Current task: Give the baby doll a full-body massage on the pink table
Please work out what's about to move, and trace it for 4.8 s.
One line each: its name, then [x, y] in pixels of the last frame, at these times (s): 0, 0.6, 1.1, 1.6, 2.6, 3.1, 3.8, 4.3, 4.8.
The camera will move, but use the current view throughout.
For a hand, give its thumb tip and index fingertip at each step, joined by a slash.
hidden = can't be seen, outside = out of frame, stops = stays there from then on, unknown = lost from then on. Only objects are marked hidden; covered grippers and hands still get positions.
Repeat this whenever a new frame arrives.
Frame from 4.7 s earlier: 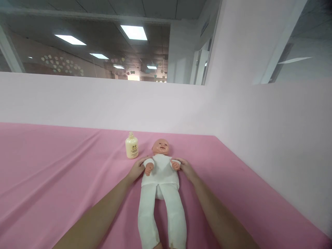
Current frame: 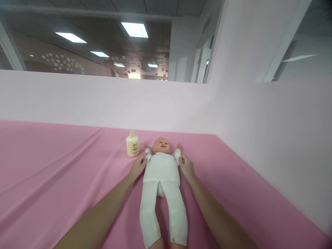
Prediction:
left hand: [148, 159]/[148, 153] [148, 160]/[146, 150] [145, 163]/[149, 158] [147, 160]/[149, 155] [148, 159]/[147, 152] [148, 162]/[147, 158] [148, 162]/[144, 162] [148, 163]/[145, 162] [149, 158]/[147, 155]
right hand: [180, 157]/[178, 159] [178, 159]/[178, 154] [180, 163]/[181, 163] [180, 162]/[178, 158] [179, 159]/[179, 154] [179, 162]/[178, 157] [180, 166]/[181, 166] [181, 165]/[177, 163] [179, 159]/[178, 153]

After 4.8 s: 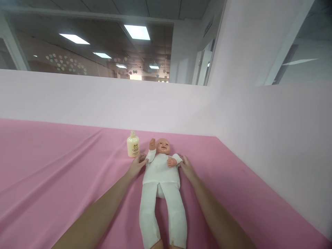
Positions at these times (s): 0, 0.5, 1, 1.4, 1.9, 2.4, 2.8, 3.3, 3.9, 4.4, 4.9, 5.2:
left hand: [149, 159]/[147, 156] [148, 160]/[147, 156] [148, 161]/[147, 155] [148, 160]/[148, 154] [150, 162]/[147, 153] [148, 163]/[148, 161] [148, 163]/[147, 163] [147, 160]/[149, 154] [148, 160]/[146, 152] stops
right hand: [179, 161]/[178, 155] [180, 163]/[178, 155] [179, 159]/[180, 158] [179, 159]/[179, 153] [178, 161]/[180, 153] [179, 164]/[178, 163] [180, 166]/[180, 166] [179, 160]/[177, 155] [179, 159]/[180, 152] [178, 160]/[179, 153] [177, 161]/[180, 152] [177, 161]/[181, 151]

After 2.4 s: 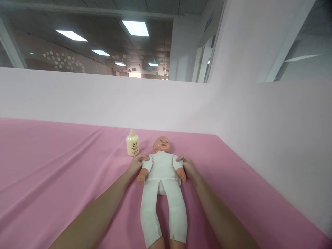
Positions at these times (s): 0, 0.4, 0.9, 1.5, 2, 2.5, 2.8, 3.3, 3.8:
left hand: [148, 161]/[148, 159] [148, 161]/[147, 161] [148, 158]/[149, 152] [148, 158]/[146, 150] [148, 158]/[146, 150] [149, 159]/[147, 150] [149, 159]/[147, 149] [148, 160]/[145, 148] [144, 162]/[148, 159]
right hand: [179, 162]/[178, 161] [180, 163]/[181, 164] [179, 158]/[177, 153] [179, 157]/[180, 150] [178, 158]/[179, 151] [177, 159]/[181, 149] [177, 159]/[181, 149] [178, 159]/[180, 150] [180, 163]/[181, 163]

